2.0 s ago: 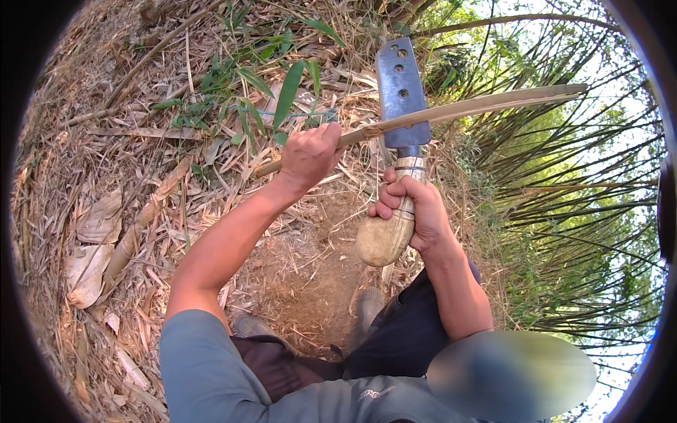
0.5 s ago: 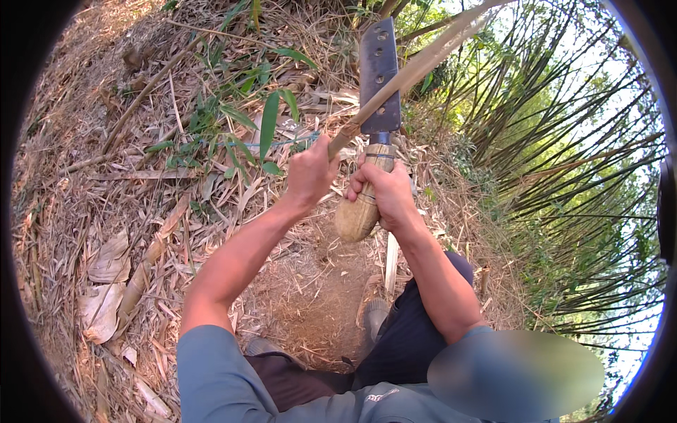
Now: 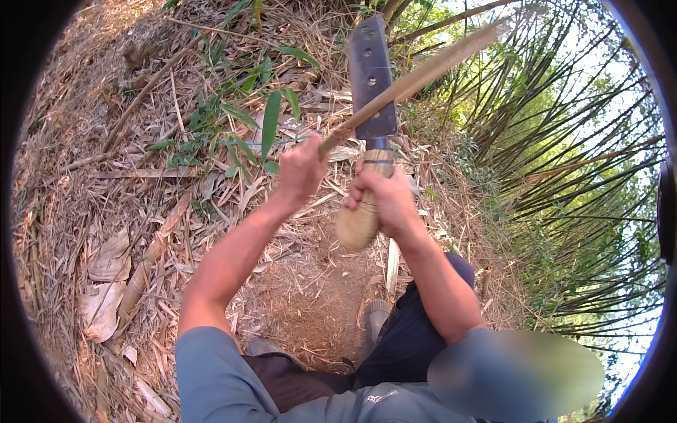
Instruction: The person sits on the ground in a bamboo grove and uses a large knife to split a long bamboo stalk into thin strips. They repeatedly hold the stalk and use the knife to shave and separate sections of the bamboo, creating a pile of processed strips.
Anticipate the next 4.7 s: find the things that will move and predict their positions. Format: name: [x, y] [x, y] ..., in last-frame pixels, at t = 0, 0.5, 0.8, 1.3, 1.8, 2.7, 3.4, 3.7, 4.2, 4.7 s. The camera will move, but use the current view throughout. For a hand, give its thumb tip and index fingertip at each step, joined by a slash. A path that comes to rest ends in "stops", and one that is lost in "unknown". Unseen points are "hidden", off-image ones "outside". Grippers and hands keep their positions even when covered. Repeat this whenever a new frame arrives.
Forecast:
large knife with wooden handle: [377, 140] [373, 143] [372, 155] [371, 151] [383, 153] [378, 172] [367, 180] [362, 186] [374, 177] [379, 177]
thin, partly split bamboo strip: [394, 93] [395, 102] [375, 109] [372, 109] [385, 121] [384, 153] [378, 162] [379, 178] [384, 135] [383, 144]
left hand: [323, 150]/[315, 149] [321, 156]/[313, 151] [333, 183]/[325, 176] [336, 186]/[330, 183] [330, 173]/[324, 174] [293, 164]/[290, 159] [297, 166]/[287, 168] [289, 157]/[283, 160] [316, 187]/[312, 190] [300, 183]/[297, 189]
right hand: [360, 179]/[358, 168] [364, 174]/[359, 168] [358, 181]/[356, 177] [358, 177]/[355, 174] [375, 175]/[368, 173] [386, 199]/[371, 195] [369, 206]/[362, 203] [363, 214]/[356, 212] [357, 209]/[356, 201] [366, 211]/[360, 204]

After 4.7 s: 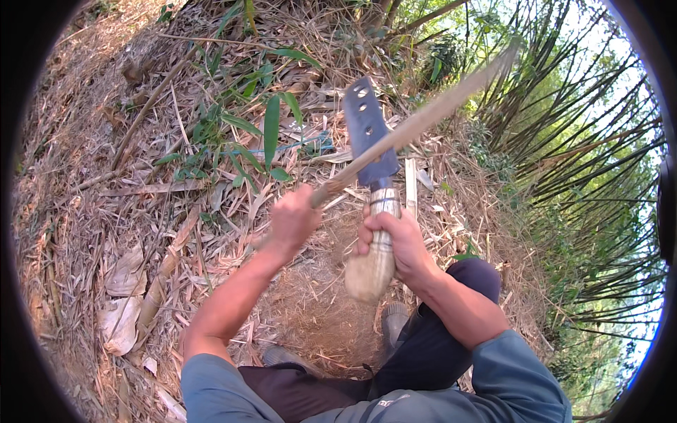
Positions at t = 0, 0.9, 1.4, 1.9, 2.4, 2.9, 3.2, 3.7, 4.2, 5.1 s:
large knife with wooden handle: [381, 184] [381, 175] [332, 200] [351, 171] [351, 194] [312, 187] [289, 203] [289, 207] [309, 204] [320, 210]
thin, partly split bamboo strip: [387, 144] [382, 144] [306, 189] [347, 145] [353, 155] [317, 162] [288, 179] [281, 178] [309, 173] [324, 170]
wide split bamboo piece: [411, 206] [411, 206] [411, 206] [411, 206] [411, 206] [411, 206] [419, 209] [415, 202] [489, 114] [478, 100]
left hand: [303, 192]/[299, 198] [321, 202]/[315, 198] [255, 182]/[255, 181] [336, 228]/[312, 188] [314, 218]/[309, 205] [278, 224]/[275, 208] [266, 251]/[260, 232] [266, 266]/[269, 235] [291, 252]/[288, 226] [298, 255]/[298, 236]
right hand: [369, 223]/[363, 215] [366, 197]/[364, 195] [339, 212]/[336, 215] [339, 181]/[329, 185] [322, 203]/[310, 214] [433, 216]/[435, 215] [399, 264]/[419, 255] [417, 247]/[420, 254] [524, 134]/[486, 135] [473, 130]/[466, 149]

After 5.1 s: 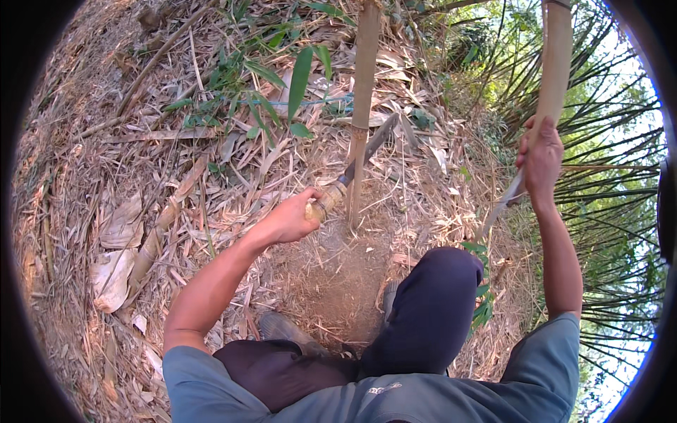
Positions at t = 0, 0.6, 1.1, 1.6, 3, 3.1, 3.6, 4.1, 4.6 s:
large knife with wooden handle: [348, 177] [341, 232] [341, 236] [355, 238] [362, 227] [361, 228] [363, 222] [412, 218] [361, 248]
thin, partly split bamboo strip: [359, 135] [347, 129] [355, 128] [339, 158] [332, 155] [332, 152] [329, 148] [307, 152] [308, 150]
wide split bamboo piece: [550, 106] [450, 173] [421, 217] [405, 220] stops
left hand: [319, 222]/[319, 201] [315, 259]/[317, 246] [317, 263]/[318, 249] [346, 260]/[345, 256] [345, 173]/[338, 185] [344, 173]/[338, 184] [338, 170]/[328, 182] [302, 183]/[301, 191] [301, 172]/[304, 186]
right hand: [522, 129]/[509, 145] [466, 225]/[461, 240] [437, 263]/[440, 271] [425, 185]/[427, 183] [354, 254]/[370, 243] [354, 254]/[371, 242] [353, 246]/[372, 235] [397, 223]/[396, 225] [352, 258]/[350, 262]

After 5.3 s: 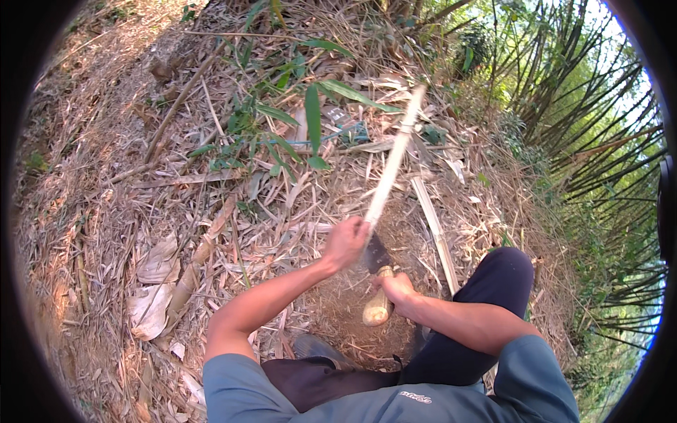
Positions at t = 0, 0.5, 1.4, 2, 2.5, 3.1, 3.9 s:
large knife with wooden handle: [382, 266] [383, 259] [386, 239] stops
thin, partly split bamboo strip: [395, 161] [464, 181] hidden hidden hidden hidden hidden
left hand: [369, 224]/[369, 228] [483, 295]/[493, 274] [478, 356]/[492, 346] [489, 341]/[502, 329] [488, 338]/[502, 323] [485, 343]/[499, 329] [479, 347]/[493, 335]
right hand: [376, 282]/[377, 285] [383, 272]/[384, 272] [388, 237]/[387, 237] [391, 231]/[389, 234] stops

